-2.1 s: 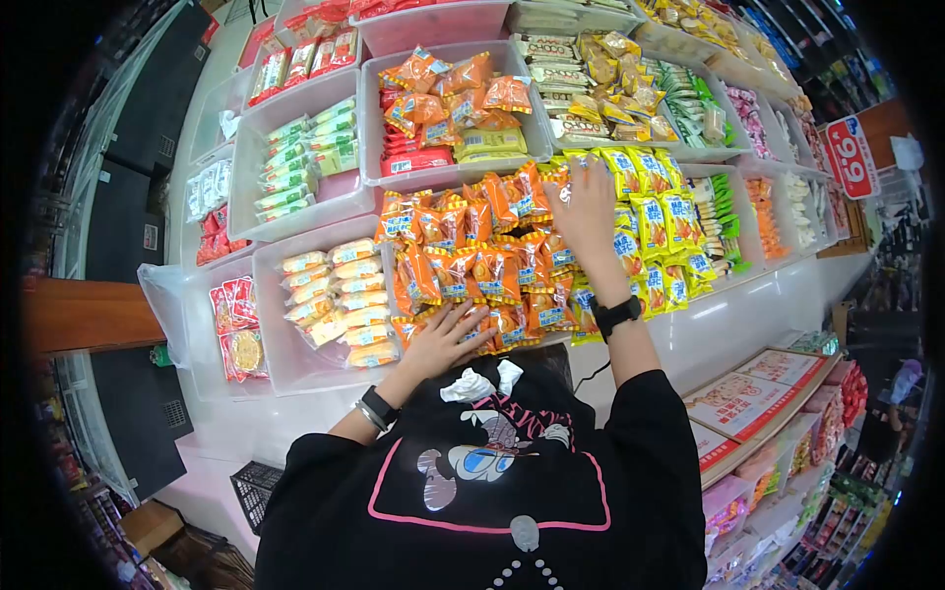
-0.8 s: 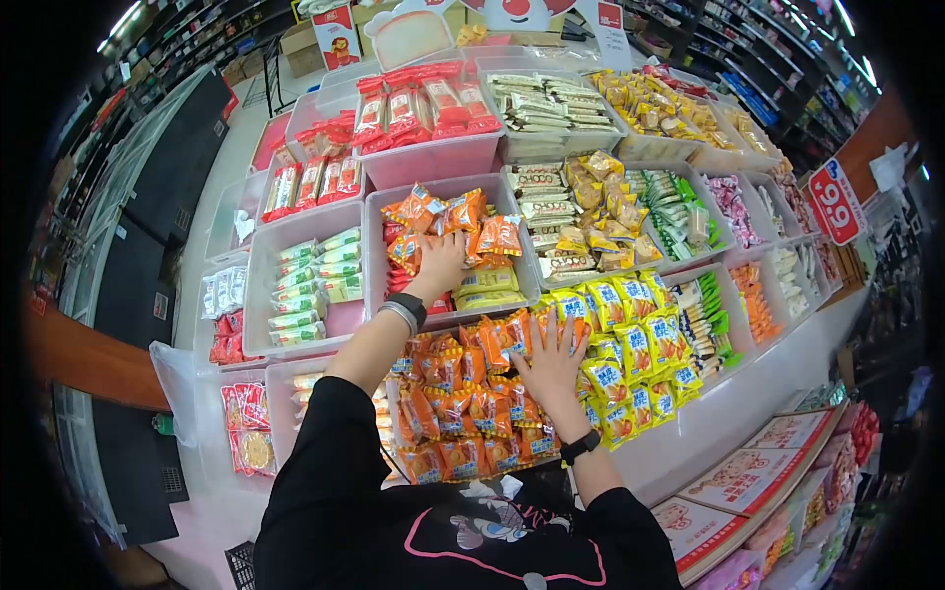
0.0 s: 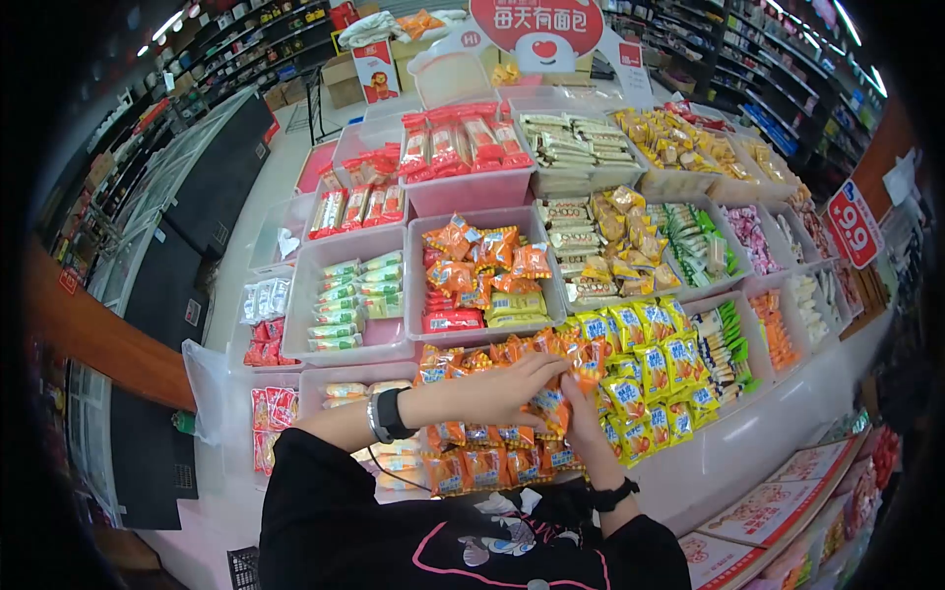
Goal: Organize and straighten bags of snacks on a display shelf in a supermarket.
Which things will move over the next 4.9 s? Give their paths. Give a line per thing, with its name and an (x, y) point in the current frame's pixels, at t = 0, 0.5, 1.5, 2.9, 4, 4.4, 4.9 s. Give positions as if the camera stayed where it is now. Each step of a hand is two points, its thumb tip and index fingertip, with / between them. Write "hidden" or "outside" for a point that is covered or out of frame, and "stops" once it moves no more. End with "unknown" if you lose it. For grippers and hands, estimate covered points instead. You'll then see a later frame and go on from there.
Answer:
orange snack bag: (551, 409) (638, 437) (610, 432) (573, 401) (582, 408) stops
orange snack bag: (452, 237) (452, 243) (420, 411) (434, 418) (500, 419) (560, 342) (546, 356)
left hand: (545, 417)/(570, 364) (459, 286)/(470, 261) (408, 404)/(408, 394) (406, 403)/(408, 397) (485, 431)/(471, 405) (459, 417)/(462, 402) (454, 418)/(458, 405)
right hand: (566, 374)/(556, 365) (644, 431)/(645, 419) (597, 437)/(606, 422) (572, 397)/(587, 395) (500, 435)/(520, 413) (559, 345)/(578, 337) (546, 356)/(568, 334)

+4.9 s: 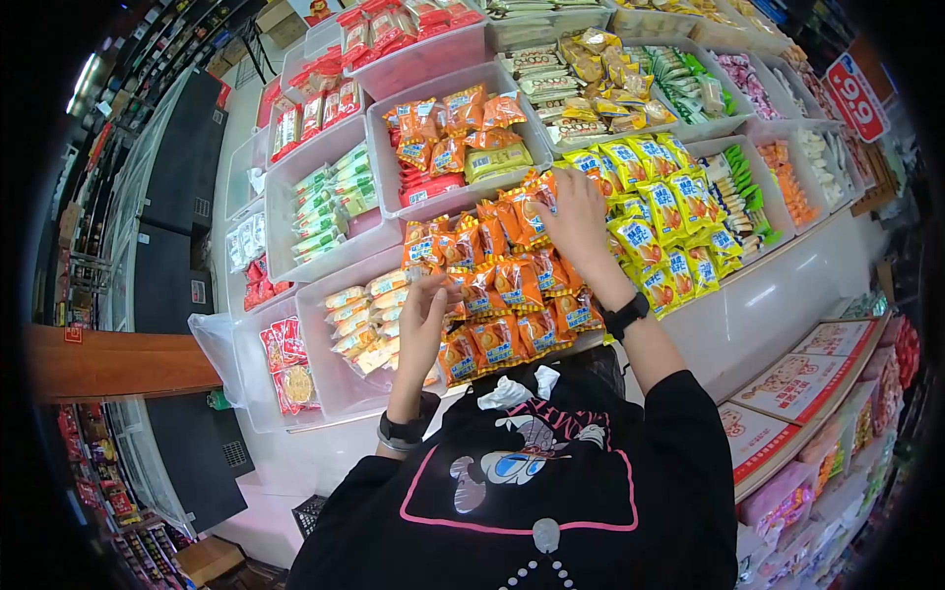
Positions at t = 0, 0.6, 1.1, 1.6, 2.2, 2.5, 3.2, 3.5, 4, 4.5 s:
orange snack bag: (447, 155) (447, 155) (447, 155) (447, 155) (447, 155) (452, 150) (452, 153) (445, 154) (502, 229) (519, 283)
orange snack bag: (415, 152) (415, 152) (415, 152) (415, 152) (415, 152) (419, 144) (419, 143) (419, 142) (438, 231) (460, 290)
left hand: (442, 288)/(444, 273) (390, 194)/(396, 183) (429, 117)/(437, 87) (421, 157)/(423, 121) (475, 164)/(438, 142) (471, 151)/(425, 143) (467, 169)/(430, 149) (453, 169)/(430, 142) (500, 258)/(482, 206) (473, 302)/(420, 264)
right hand: (534, 200)/(555, 172) (520, 228)/(525, 190) stops

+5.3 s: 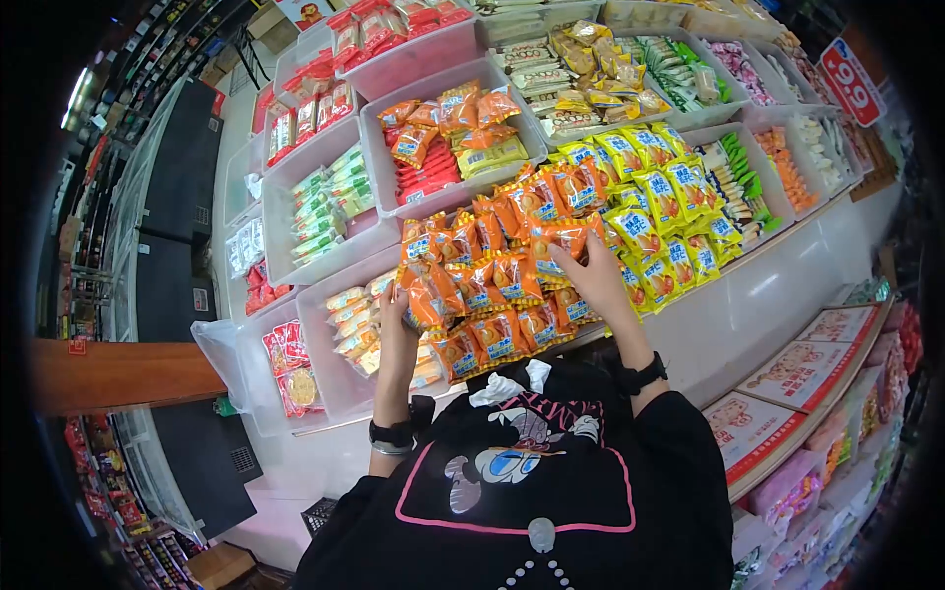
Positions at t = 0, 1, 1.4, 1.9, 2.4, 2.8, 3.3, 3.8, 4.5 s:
orange snack bag: (567, 240) (594, 247) stops
orange snack bag: (428, 295) (472, 258) (478, 224) stops
orange snack bag: hidden hidden hidden (487, 135) (487, 135) (487, 135) (487, 135) (498, 126) (467, 133)
orange snack bag: hidden hidden hidden (460, 106) (460, 106) (460, 106) (464, 95) (470, 107) (459, 151)
left hand: (394, 286)/(404, 272) (459, 265)/(446, 250) (473, 227)/(442, 198) (482, 248)/(474, 211) (486, 251)/(472, 217) (407, 210)/(400, 188) (491, 151)/(482, 84) (495, 138)/(512, 98) (473, 175)/(464, 122)
right hand: (551, 251)/(565, 231) (503, 269)/(511, 229) (497, 228)/(507, 190) (494, 233)/(487, 201) (488, 229)/(487, 191) (512, 249)/(508, 205) (504, 257)/(495, 214) unknown

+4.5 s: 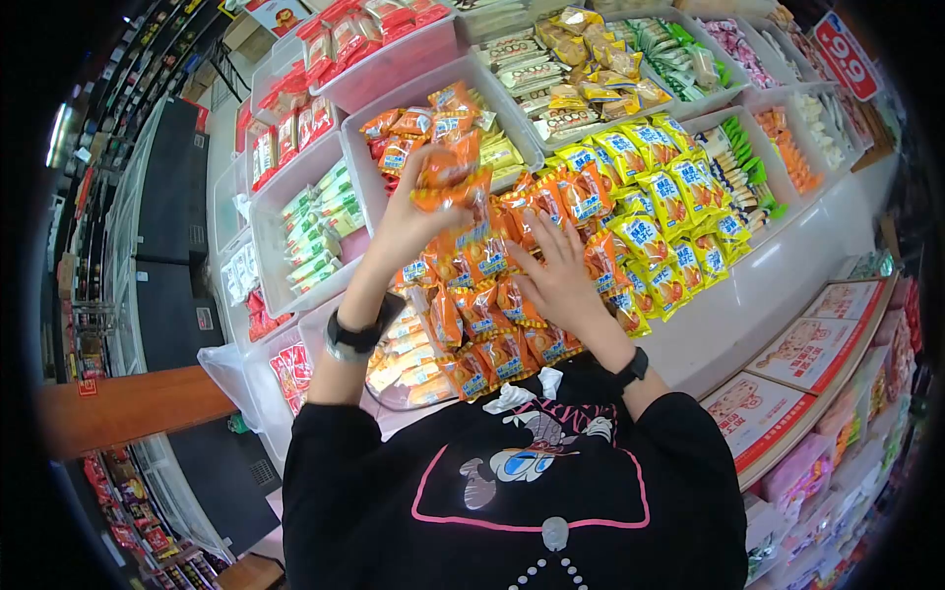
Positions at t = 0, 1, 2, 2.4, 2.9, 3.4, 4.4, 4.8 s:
orange snack bag: (455, 159) (539, 367) (538, 224) (532, 224) (536, 224) stops
orange snack bag: (447, 189) (511, 406) (419, 314) (411, 328) (410, 277) (464, 271) (444, 270) (444, 271)
left hand: (466, 208)/(451, 147) (508, 397)/(492, 357) (419, 323)/(396, 310) (387, 322)/(381, 316) (409, 283)/(403, 274) (451, 283)/(443, 269) (401, 269)/(395, 270) (409, 277)/(400, 258)
right hand: (519, 274)/(513, 242) (531, 380)/(530, 357) (544, 217)/(560, 194) (534, 229)/(557, 198) (547, 234)/(563, 207) (470, 280)/(480, 233) (459, 274)/(451, 243) (455, 280)/(443, 246)

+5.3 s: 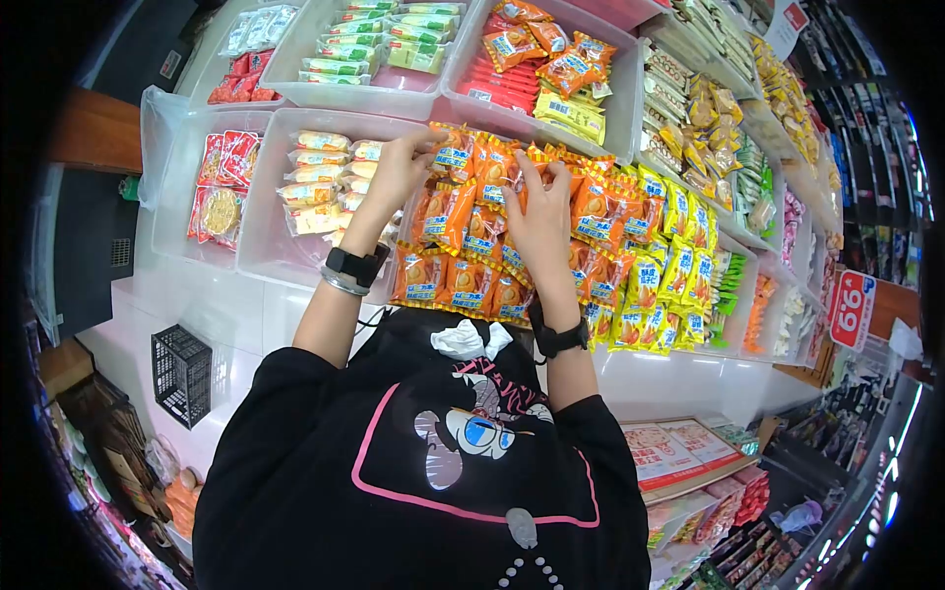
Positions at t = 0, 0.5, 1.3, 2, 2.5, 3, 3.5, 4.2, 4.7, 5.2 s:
orange snack bag: hidden (568, 71) (568, 71) (583, 61) (570, 59) (588, 85) (511, 344) (570, 454) (552, 446) (601, 453)
orange snack bag: (511, 49) (511, 49) (521, 54) (501, 52) (497, 53) (533, 86) (482, 351) (546, 429) (513, 458) (460, 458)
left hand: (431, 153)/(445, 131) (438, 147)/(448, 131) (548, 36)/(548, 9) (565, 77)/(579, 36) (553, 78)/(573, 46) (572, 103)/(600, 61) (483, 410)/(540, 355) (551, 486)/(558, 440) (529, 503)/(540, 496) (516, 511)/(483, 479)
right hand: (507, 187)/(522, 152) (529, 190)/(546, 158) (555, 217)/(569, 184) (608, 236)/(622, 210) (604, 247)/(617, 223) (619, 264)/(634, 241) (507, 351)/(517, 292) (557, 434)/(560, 414) (538, 452)/(549, 430) (602, 457)/(621, 426)

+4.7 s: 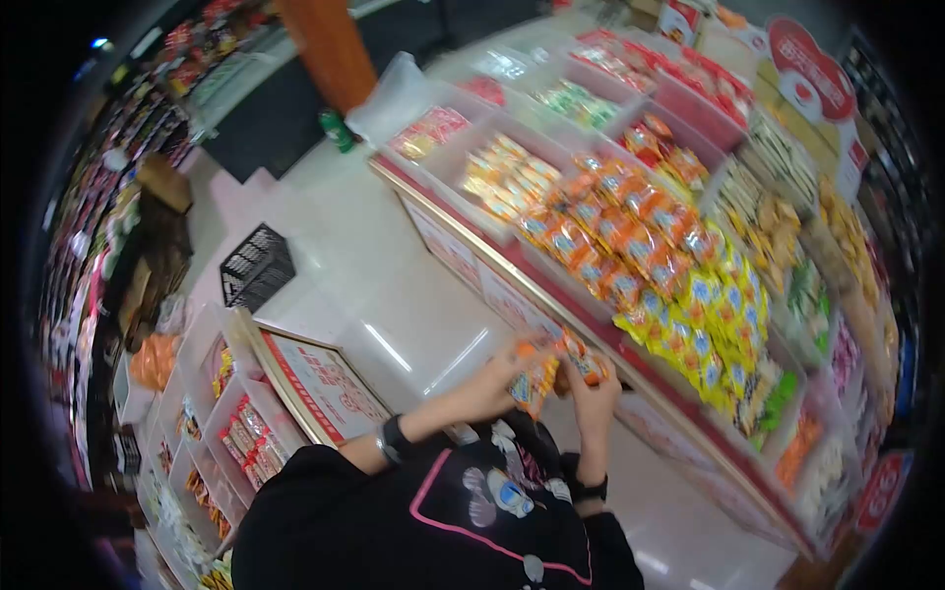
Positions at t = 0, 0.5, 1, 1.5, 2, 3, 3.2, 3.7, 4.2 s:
orange snack bag: (582, 358) (628, 368) (631, 314) (692, 261) (708, 241) (698, 216) stops
orange snack bag: (534, 378) (508, 352) (500, 285) (493, 173) (512, 145) (576, 187) (569, 210) (633, 221) (626, 207)
left hand: (533, 400)/(560, 349) (522, 378)/(518, 310) (473, 289)/(515, 246) (486, 143)/(512, 153) (507, 126)/(529, 140) (585, 181)/(586, 176) (580, 199)/(585, 195) (566, 191)/(574, 171) (560, 206)/(571, 185)
right hand: (566, 363)/(584, 349) (629, 376)/(653, 359) (637, 322)/(644, 322) (687, 269)/(724, 276) (707, 244)/(728, 245) (575, 183)/(593, 188) (562, 201)/(583, 208) (634, 218)/(658, 225) (619, 207)/(644, 197)

